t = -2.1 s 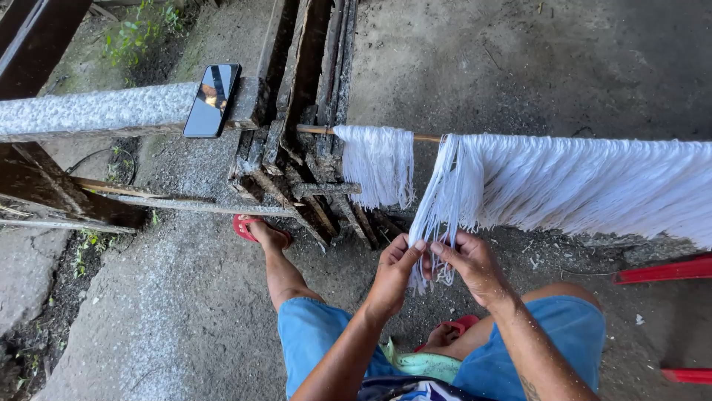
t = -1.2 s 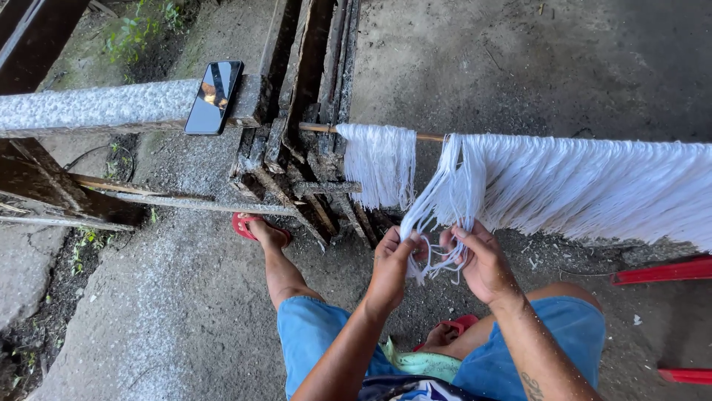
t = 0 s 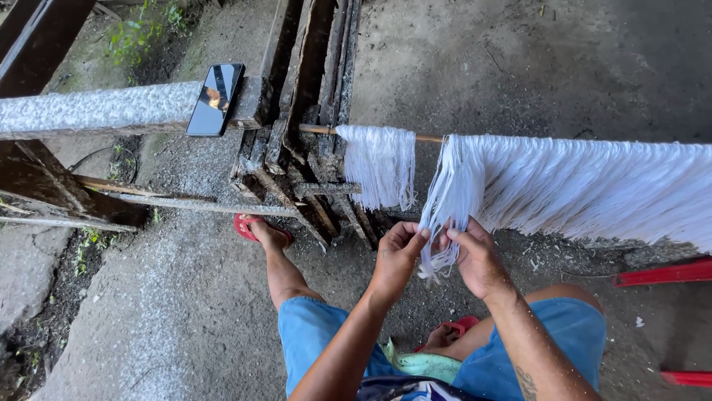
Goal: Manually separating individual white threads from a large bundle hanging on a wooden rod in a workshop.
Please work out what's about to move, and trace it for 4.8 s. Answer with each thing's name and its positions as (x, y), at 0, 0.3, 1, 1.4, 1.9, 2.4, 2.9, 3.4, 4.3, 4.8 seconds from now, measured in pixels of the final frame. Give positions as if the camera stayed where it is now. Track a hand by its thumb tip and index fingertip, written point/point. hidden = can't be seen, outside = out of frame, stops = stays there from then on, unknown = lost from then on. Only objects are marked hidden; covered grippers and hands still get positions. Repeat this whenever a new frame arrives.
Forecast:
left hand: (432, 229)/(430, 235) (409, 225)/(407, 224) (409, 236)/(408, 244) (431, 240)/(427, 245) (422, 235)/(415, 239) (393, 233)/(396, 241) (418, 238)/(418, 252) (418, 209)/(422, 214) (418, 244)/(419, 249) (418, 254)/(420, 261)
right hand: (447, 229)/(447, 226) (450, 228)/(453, 228) (464, 222)/(457, 235) (431, 236)/(429, 233) (433, 231)/(430, 230) (462, 223)/(464, 225) (427, 226)/(428, 227) (449, 224)/(451, 223) (436, 234)/(437, 236) (452, 230)/(451, 238)

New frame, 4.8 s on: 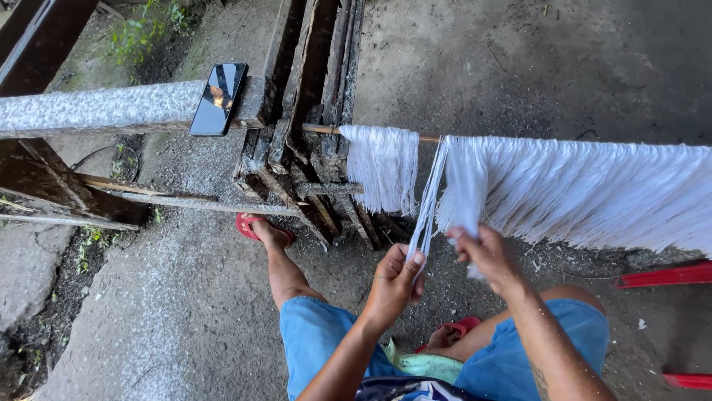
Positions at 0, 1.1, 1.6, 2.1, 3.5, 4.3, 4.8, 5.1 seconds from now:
bunch of white threads: (461, 198) (458, 205) (460, 206) (464, 198) (467, 204) (464, 186) (448, 176) (447, 181)
left hand: (421, 255)/(422, 261) (428, 242)/(425, 245) (423, 231)/(421, 237) (405, 248)/(415, 260) (404, 272)/(408, 285) (394, 158)/(396, 144) (400, 138)/(404, 131) (418, 146)/(402, 130)
right hand: (454, 231)/(454, 239) (442, 246)/(444, 245) (454, 242)/(453, 236) (470, 226)/(464, 229) (472, 251)/(470, 253) (442, 222)/(440, 208) (468, 150)/(468, 155) (429, 143)/(429, 147)

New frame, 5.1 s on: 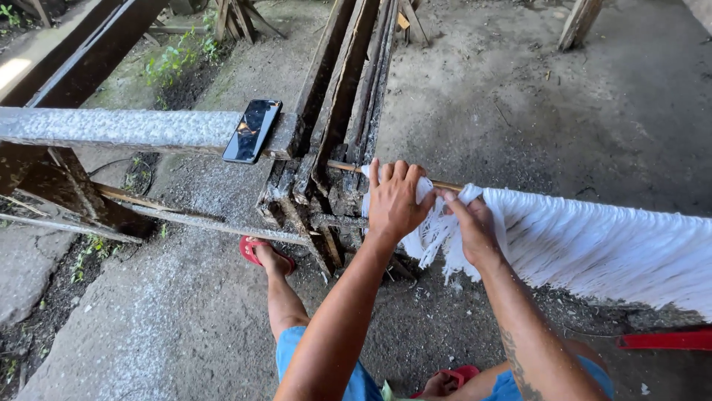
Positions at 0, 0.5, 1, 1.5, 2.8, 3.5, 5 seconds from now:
bunch of white threads: (458, 228) (458, 238) (473, 248) (472, 259) (471, 248) stops
left hand: (432, 193)/(419, 177) (426, 205)/(426, 179) (447, 249)/(430, 259) (417, 255)/(432, 246) (426, 252)/(434, 250) (456, 249)/(450, 254) (465, 272)/(455, 269)
right hand: (444, 191)/(443, 194) (435, 253)/(427, 262) (466, 287)/(452, 287) (455, 308)/(444, 327) (481, 262)/(479, 266) (468, 271)/(465, 267) (480, 276)/(477, 272)

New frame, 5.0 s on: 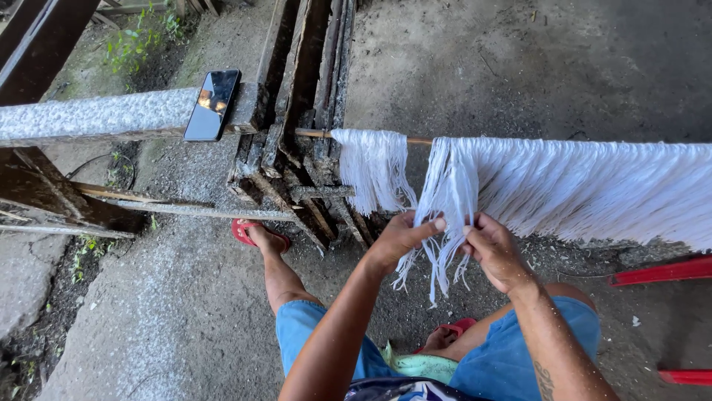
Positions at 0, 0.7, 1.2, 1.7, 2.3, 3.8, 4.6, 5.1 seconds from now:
left hand: (445, 225)/(437, 224) (416, 202)/(421, 199) (432, 228)/(429, 221) (421, 253)/(414, 250) (407, 245)/(406, 249) (439, 243)/(438, 247) (429, 235)/(428, 239) (427, 242)/(431, 239)
right hand: (462, 228)/(459, 224) (483, 222)/(481, 219) (449, 247)/(452, 234) (460, 249)/(461, 236) (471, 246)/(463, 239) (443, 252)/(439, 252) (461, 243)/(461, 242) (474, 228)/(467, 236)

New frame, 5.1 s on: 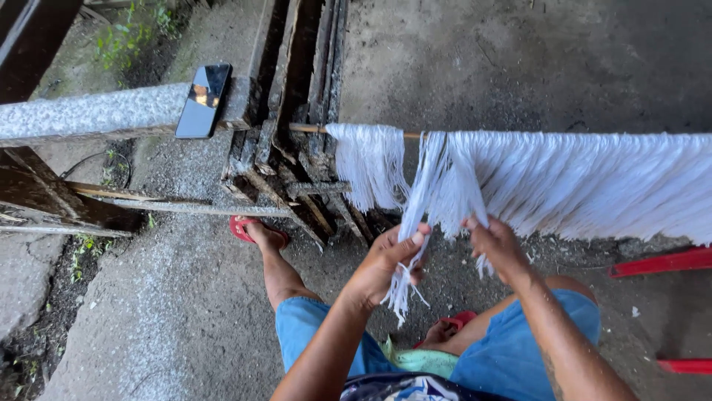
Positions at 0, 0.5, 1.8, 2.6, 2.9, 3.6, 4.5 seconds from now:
left hand: (424, 236)/(428, 232) (434, 247)/(443, 259) (406, 209)/(408, 213) (428, 251)/(427, 265) (423, 252)/(422, 268) (392, 222)/(394, 224) (385, 239)/(393, 247)
right hand: (472, 220)/(465, 228) (442, 229)/(437, 235) (430, 232)/(436, 235) (453, 229)/(455, 238) (443, 209)/(432, 219) (440, 221)/(436, 223) (463, 219)/(466, 226)

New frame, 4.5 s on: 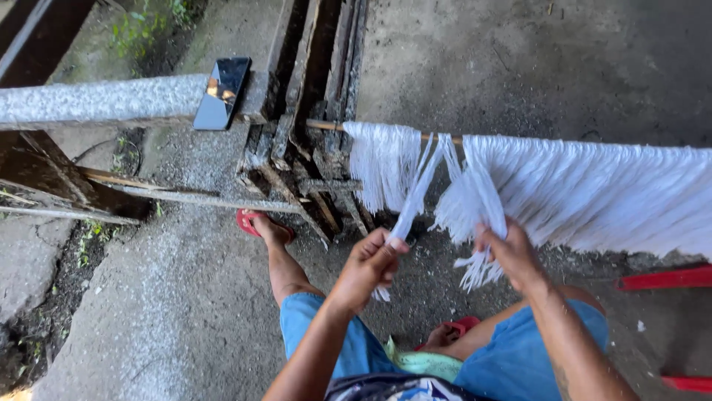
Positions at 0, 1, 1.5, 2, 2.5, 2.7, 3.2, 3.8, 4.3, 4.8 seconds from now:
bunch of white threads: (463, 200) (449, 204) (452, 205) (449, 205) (458, 202) (464, 203) (456, 207) (455, 206) (461, 204) (463, 206)
left hand: (399, 240)/(406, 249) (437, 245)/(429, 249) (428, 237)/(426, 242) (444, 267)/(431, 269) (409, 237)/(408, 233) (409, 242)/(409, 242) (412, 250)/(407, 252) (440, 221)/(437, 225) (433, 229)/(433, 231) (433, 233)/(437, 236)
right hand: (476, 225)/(479, 232) (446, 233)/(447, 235) (450, 233)/(451, 237) (427, 236)/(431, 235) (458, 229)/(447, 231) (476, 213)/(460, 226) (439, 238)/(441, 237) (440, 243)/(447, 243) (459, 241)/(461, 243) (462, 241)/(465, 239)

